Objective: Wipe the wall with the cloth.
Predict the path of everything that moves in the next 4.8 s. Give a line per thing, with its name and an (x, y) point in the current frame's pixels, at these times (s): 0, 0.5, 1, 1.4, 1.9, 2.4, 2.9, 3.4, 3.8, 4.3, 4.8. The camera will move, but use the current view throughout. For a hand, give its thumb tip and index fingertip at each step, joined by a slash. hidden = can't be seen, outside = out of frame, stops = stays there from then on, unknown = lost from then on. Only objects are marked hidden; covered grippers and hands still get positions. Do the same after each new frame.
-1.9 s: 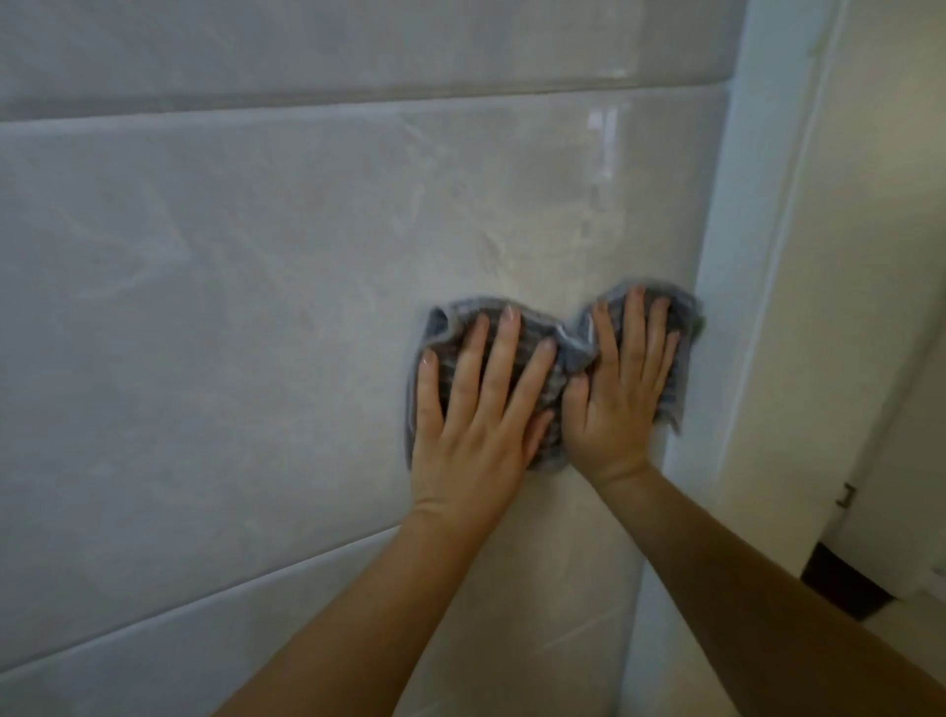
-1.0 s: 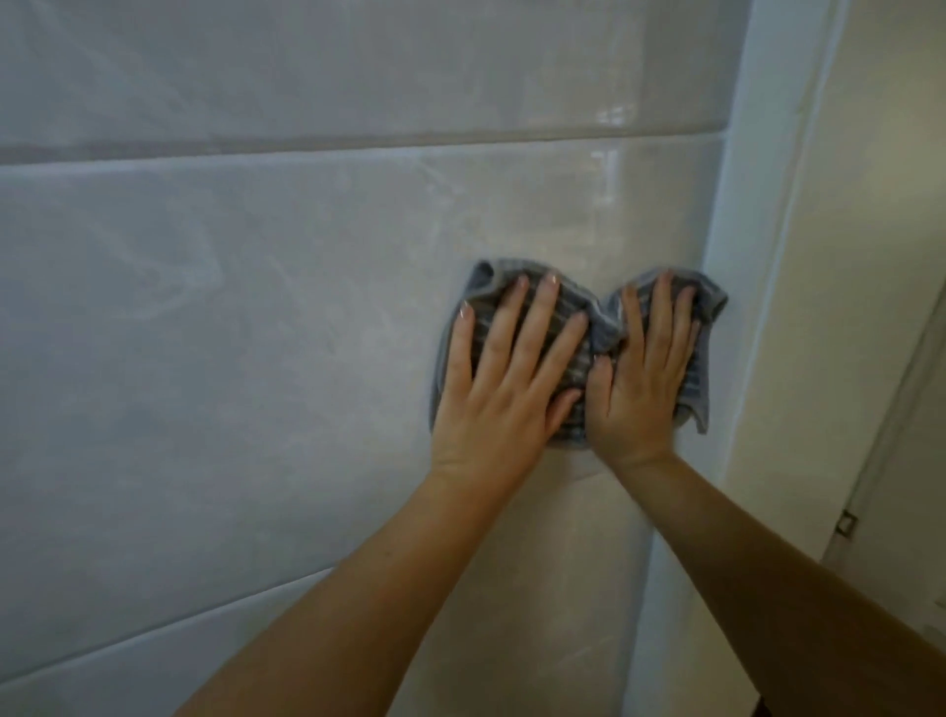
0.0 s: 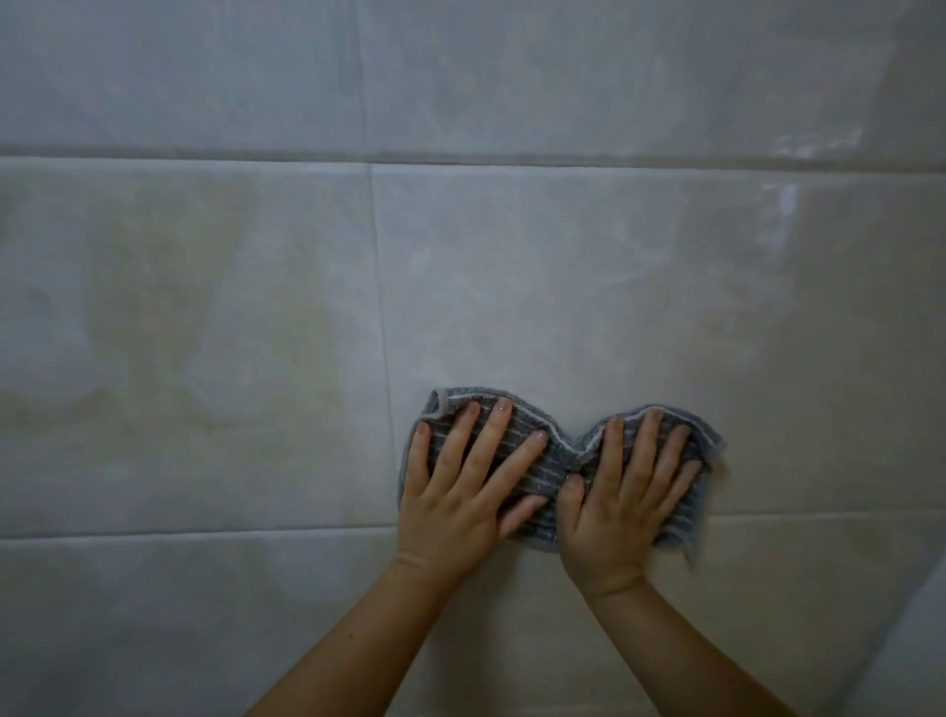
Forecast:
gray striped cloth: (559, 476) (442, 387) (238, 303) (170, 229) (92, 226) (134, 325) (242, 434) (157, 302) (41, 272) outside outside
left hand: (531, 480)/(526, 420) (418, 388)/(416, 315) (212, 317)/(175, 227) (125, 236)/(70, 136) (50, 238)/outside (111, 320)/(53, 234) (225, 434)/(184, 368) (120, 309)/(62, 226) outside outside outside
right hand: (577, 462)/(614, 412) (462, 382)/(509, 331) (266, 304)/(299, 230) (177, 209)/(221, 122) (103, 212)/(141, 122) (153, 298)/(170, 212) (251, 436)/(254, 366) (149, 309)/(138, 230) (39, 256)/(40, 168) outside outside

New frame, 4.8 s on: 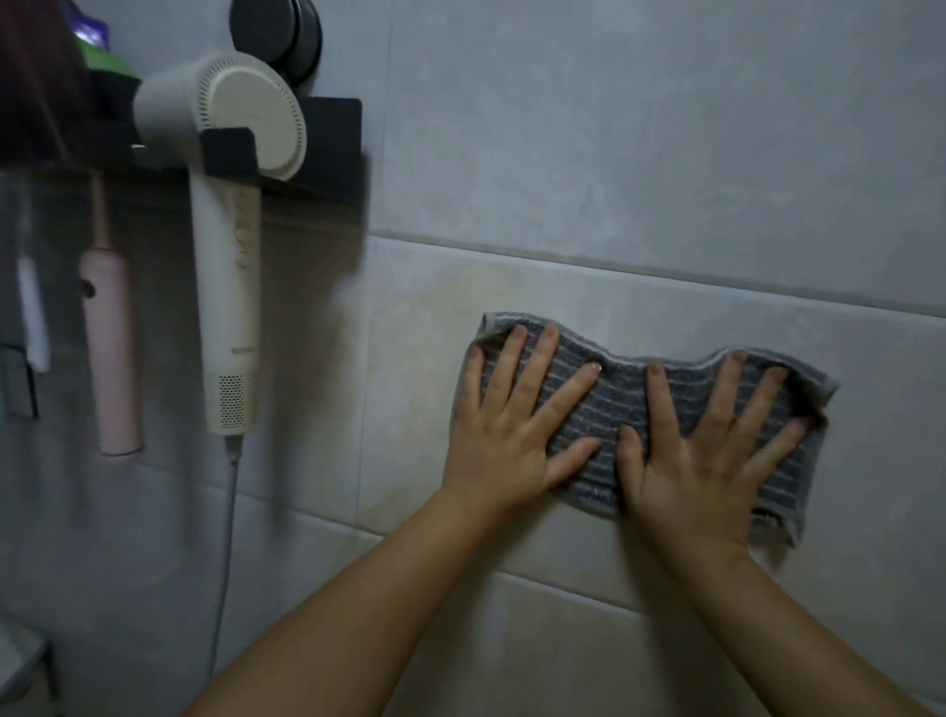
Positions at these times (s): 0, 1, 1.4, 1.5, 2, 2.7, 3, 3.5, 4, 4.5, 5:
gray striped cloth: (636, 426) (461, 325) (460, 416) (457, 344) (402, 429) (485, 546) (500, 486) (531, 542) (639, 482) (836, 526) (920, 645)
left hand: (588, 410)/(576, 340) (422, 331)/(392, 263) (428, 401)/(400, 336) (417, 350)/(386, 282) (371, 431)/(339, 374) (461, 538)/(432, 481) (473, 471)/(452, 407) (513, 537)/(491, 474) (626, 483)/(602, 419) (808, 522)/(798, 448) (894, 626)/(890, 550)
right hand: (631, 406)/(663, 343) (449, 328)/(464, 261) (457, 393)/(467, 333) (449, 339)/(464, 276) (392, 431)/(398, 374) (483, 542)/(494, 492) (500, 471)/(520, 422) (536, 542)/(549, 494) (652, 493)/(669, 440) (841, 528)/(874, 474) (926, 632)/outside

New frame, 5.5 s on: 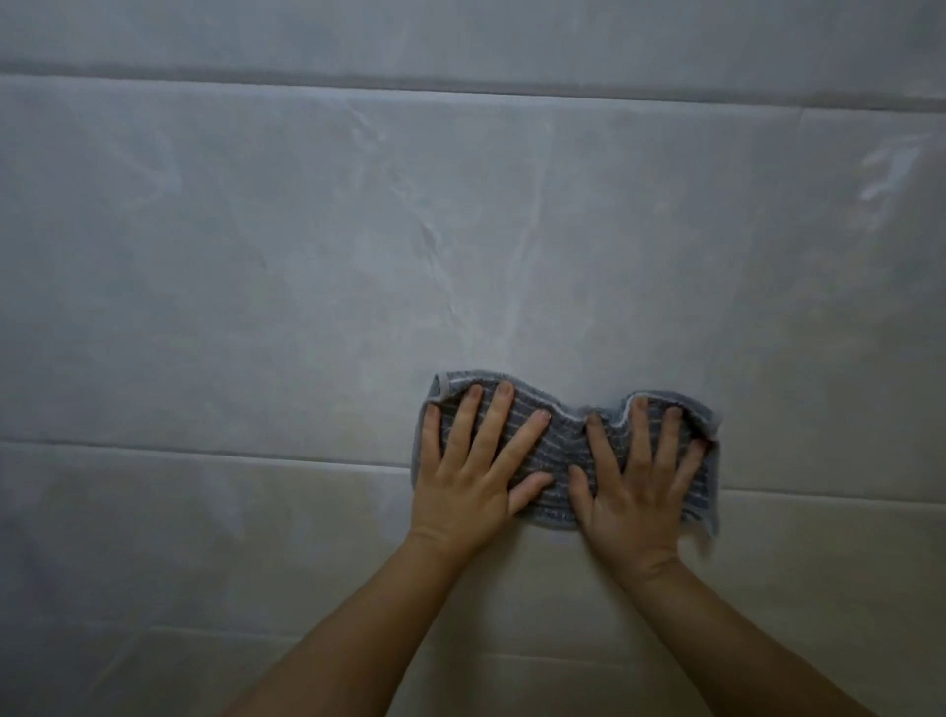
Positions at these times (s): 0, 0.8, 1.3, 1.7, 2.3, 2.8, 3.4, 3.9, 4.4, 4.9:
gray striped cloth: (565, 461) (496, 468) (438, 572) (424, 597) (524, 573) (536, 502) (525, 421) (509, 412) (506, 403) (480, 425)
left hand: (542, 462)/(537, 400) (497, 492)/(482, 421) (426, 498)/(445, 490) (418, 496)/(423, 490) (503, 549)/(510, 493) (406, 438)/(435, 434) (478, 423)/(481, 383) (492, 424)/(471, 349) (488, 403)/(477, 340) (470, 443)/(454, 386)
right hand: (575, 452)/(594, 408) (516, 477)/(518, 417) (532, 472)/(528, 437) (467, 520)/(465, 525) (554, 463)/(547, 453) (631, 441)/(653, 440) (582, 419)/(597, 393) (575, 439)/(583, 375) (528, 399)/(567, 348) (500, 435)/(519, 385)

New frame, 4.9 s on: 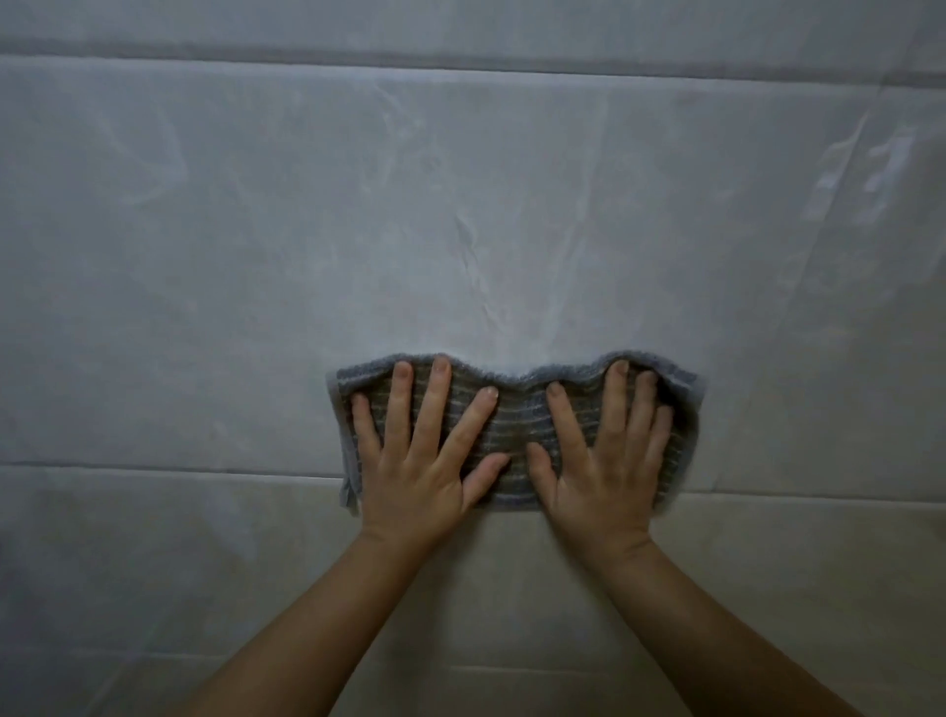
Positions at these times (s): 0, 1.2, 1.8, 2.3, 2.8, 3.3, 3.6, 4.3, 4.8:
gray striped cloth: (514, 436) (293, 479) (190, 508) (53, 451) (135, 542) (121, 552) (160, 581) (193, 597) (111, 511)
left hand: (503, 455)/(486, 394) (277, 473)/(244, 420) (178, 487)/(131, 439) (43, 448)/outside (123, 527)/(69, 486) (101, 546)/(30, 514) (136, 579)/(79, 549) (158, 606)/(111, 569) (74, 527)/(24, 474)
right hand: (535, 445)/(557, 392) (312, 489)/(302, 432) (213, 504)/(195, 451) (76, 455)/(49, 396) (157, 531)/(132, 485) (161, 560)/(111, 518) (195, 588)/(152, 552) (198, 620)/(173, 584) (94, 546)/(94, 480)

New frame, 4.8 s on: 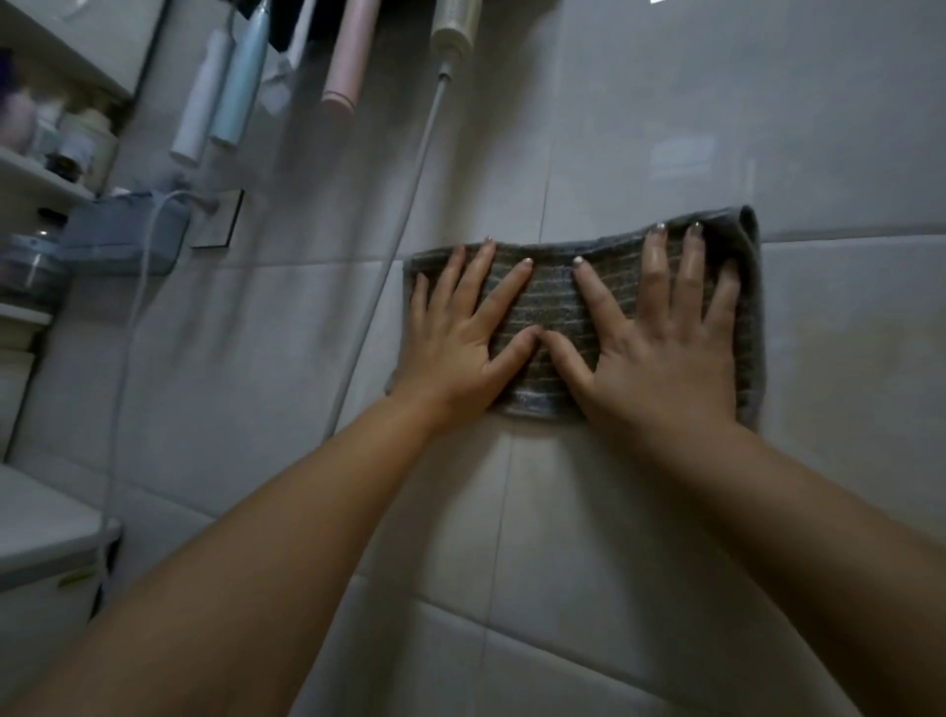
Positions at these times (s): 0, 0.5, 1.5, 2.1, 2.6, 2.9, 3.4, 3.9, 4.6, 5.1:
gray striped cloth: (569, 325) (540, 586) (710, 403) (910, 393) outside (855, 528) (740, 629) outside outside outside
left hand: (524, 338)/(514, 266) (504, 581)/(495, 487) (665, 399)/(642, 313) (867, 384)/(832, 281) outside/(945, 274) (814, 528)/(794, 417) (742, 638)/(684, 509) outside/(914, 411) outside outside
right hand: (552, 346)/(585, 268) (534, 626)/(542, 526) (720, 426)/(738, 331) outside outside (900, 541)/(934, 438) (788, 657)/(796, 546) outside outside outside

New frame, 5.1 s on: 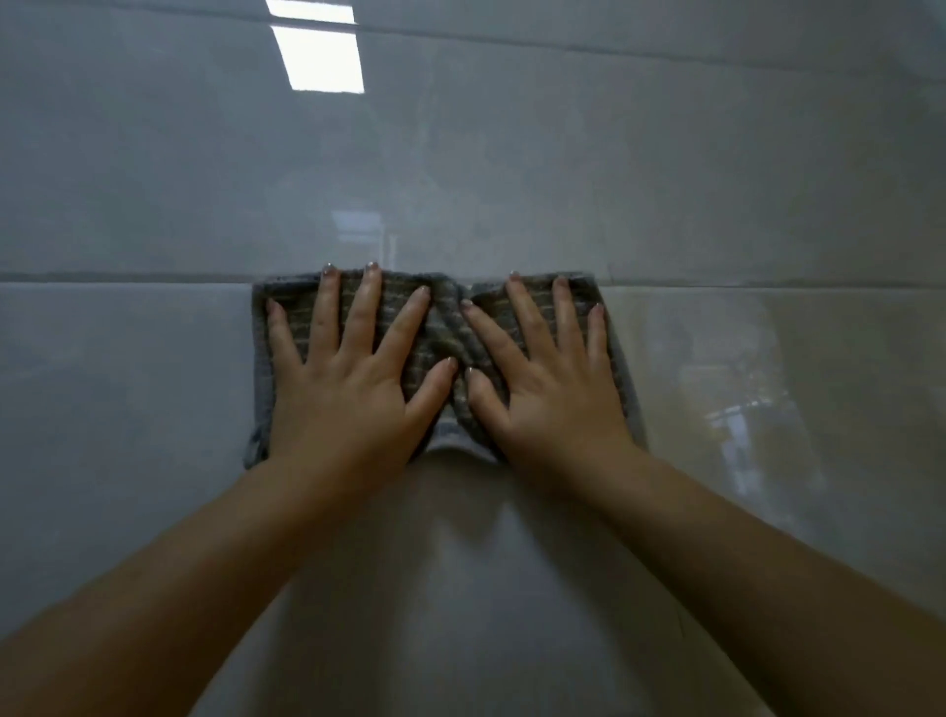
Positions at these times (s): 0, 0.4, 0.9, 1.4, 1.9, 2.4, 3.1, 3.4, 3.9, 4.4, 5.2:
gray striped cloth: (443, 367) (547, 474) (515, 377) (525, 391) (275, 619) (534, 656) (628, 555) (648, 678) outside (721, 607) (726, 366)
left hand: (448, 360)/(418, 283) (550, 474)/(526, 385) (506, 395)/(474, 310) (515, 398)/(485, 312) (242, 650)/(236, 526) (520, 681)/(476, 554) (607, 580)/(563, 482) (621, 695)/(570, 576) outside/(567, 625) (710, 626)/(656, 524) (740, 369)/(696, 295)
right hand: (470, 373)/(469, 300) (566, 493)/(568, 414) (532, 391)/(540, 317) (547, 395)/(555, 315) (293, 648)/(322, 526) (555, 671)/(556, 561) (644, 572)/(638, 475) (663, 689)/(642, 573) outside/(632, 606) (729, 594)/(719, 500) (745, 358)/(737, 295)

